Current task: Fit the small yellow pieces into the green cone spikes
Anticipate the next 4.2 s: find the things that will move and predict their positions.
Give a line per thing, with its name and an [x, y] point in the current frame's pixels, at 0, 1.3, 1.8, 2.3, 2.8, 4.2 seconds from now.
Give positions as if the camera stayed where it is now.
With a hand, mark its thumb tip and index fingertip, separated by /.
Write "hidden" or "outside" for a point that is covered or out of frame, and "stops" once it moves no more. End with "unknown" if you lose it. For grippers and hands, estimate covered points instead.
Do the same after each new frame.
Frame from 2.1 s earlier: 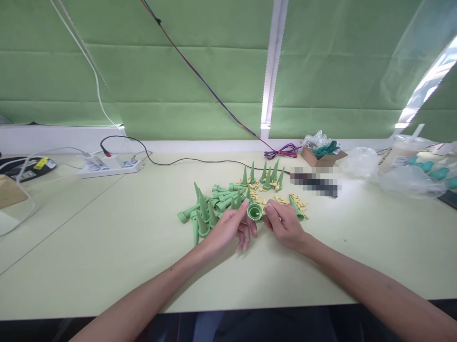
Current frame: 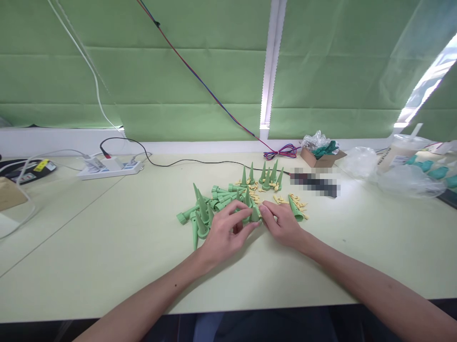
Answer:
green cone spike: [254, 212] [259, 222] [257, 221] [249, 215] [249, 214] [257, 220]
left hand: [257, 223]/[253, 225] [257, 213]/[252, 241] [261, 219]/[251, 235] [261, 224]/[244, 228] [261, 226]/[246, 228] [250, 223]/[257, 226]
right hand: [260, 207]/[271, 222] [265, 209]/[268, 221] [259, 212]/[265, 220] [256, 214]/[267, 222] [256, 213]/[268, 222] [256, 207]/[269, 235]

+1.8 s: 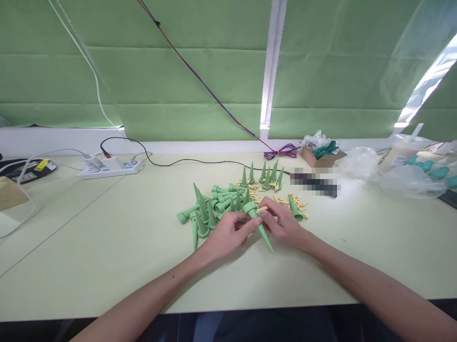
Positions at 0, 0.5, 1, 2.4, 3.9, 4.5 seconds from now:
green cone spike: [257, 220] [249, 215] [249, 214] [257, 220] [253, 212] [255, 213]
left hand: [261, 219]/[251, 235] [261, 224]/[244, 228] [261, 226]/[246, 228] [250, 223]/[257, 226] [256, 217]/[244, 229] [258, 220]/[249, 230]
right hand: [259, 211]/[265, 220] [256, 214]/[267, 222] [256, 213]/[268, 221] [256, 206]/[269, 235] [259, 209]/[268, 224] [258, 207]/[271, 224]

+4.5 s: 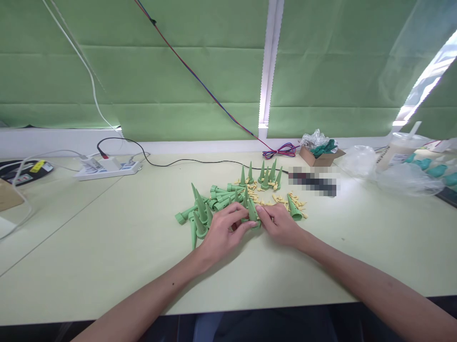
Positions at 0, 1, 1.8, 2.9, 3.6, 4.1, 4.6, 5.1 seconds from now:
left hand: [256, 220]/[247, 231] [251, 208]/[251, 232] [256, 210]/[257, 231] [260, 227]/[248, 236] [254, 222]/[248, 232] [248, 212]/[247, 230] [253, 214]/[246, 236] [255, 217]/[242, 229]
right hand: [256, 207]/[269, 224] [262, 202]/[267, 218] [257, 204]/[263, 220] [260, 202]/[268, 229] [262, 204]/[272, 228] [267, 203]/[274, 219] [258, 207]/[267, 220] [257, 208]/[263, 219]

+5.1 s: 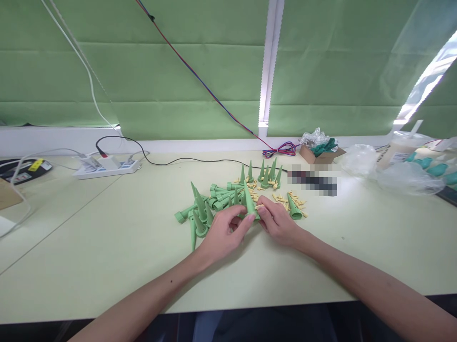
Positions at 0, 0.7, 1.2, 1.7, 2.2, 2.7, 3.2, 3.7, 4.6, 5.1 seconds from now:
green cone spike: [250, 205] [252, 208] [252, 216] [262, 203] [255, 217] [254, 215] [255, 215] [256, 218] [255, 212] [253, 215]
left hand: [255, 216]/[242, 228] [256, 223]/[252, 217] [253, 221]/[258, 210] [253, 214]/[252, 216] [259, 218]/[252, 235] [260, 221]/[250, 233] [255, 225]/[250, 234] [251, 222]/[257, 224] [245, 209]/[244, 230] [251, 212]/[243, 236]
right hand: [257, 207]/[263, 218] [258, 206]/[267, 223] [260, 203]/[270, 226] [272, 195]/[273, 217] [260, 204]/[265, 220] [260, 207]/[264, 220] [260, 203]/[272, 231] [259, 203]/[273, 233] [261, 203]/[267, 222] [256, 207]/[263, 225]

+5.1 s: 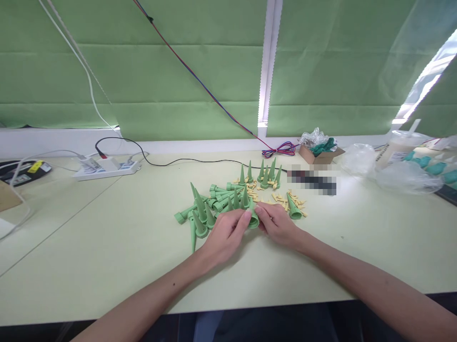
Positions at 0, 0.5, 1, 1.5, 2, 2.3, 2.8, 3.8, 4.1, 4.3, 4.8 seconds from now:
green cone spike: [252, 216] [250, 206] [251, 209] [251, 214] [256, 210] [252, 216] [252, 217] [256, 214] [257, 211] [257, 211] [253, 214]
left hand: [250, 212]/[243, 236] [255, 218]/[244, 230] [255, 222]/[252, 222] [251, 220]/[256, 210] [247, 213]/[246, 220] [254, 216]/[241, 233] [257, 221]/[247, 231] [252, 220]/[255, 224] [251, 218]/[251, 214] [256, 221]/[251, 217] [247, 205]/[248, 230]
right hand: [255, 207]/[262, 225] [256, 209]/[264, 223] [257, 206]/[265, 226] [256, 202]/[266, 228] [262, 199]/[266, 219] [256, 208]/[263, 221] [256, 206]/[263, 224] [257, 200]/[270, 226] [262, 198]/[269, 226] [263, 200]/[267, 223] [260, 205]/[265, 223]

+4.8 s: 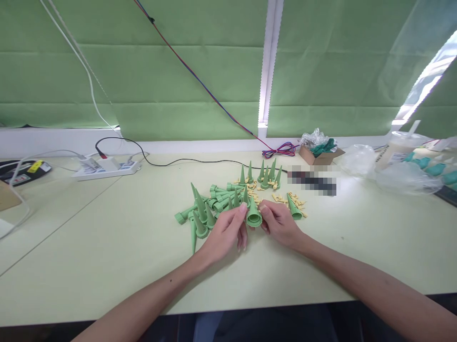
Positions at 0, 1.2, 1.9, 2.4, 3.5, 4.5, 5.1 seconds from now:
small yellow plastic piece: [260, 210] hidden hidden [252, 220] [251, 221] [253, 219] hidden
left hand: [248, 206]/[249, 231] [254, 220]/[249, 228] [250, 216]/[251, 213] [251, 208]/[256, 207] [249, 204]/[253, 216] [252, 209]/[243, 218] [254, 218]/[251, 224]
right hand: [261, 206]/[266, 224] [256, 209]/[270, 223] [254, 212]/[270, 224] [247, 226]/[263, 232] [247, 228]/[263, 234] [263, 214]/[270, 228] [266, 195]/[264, 197]

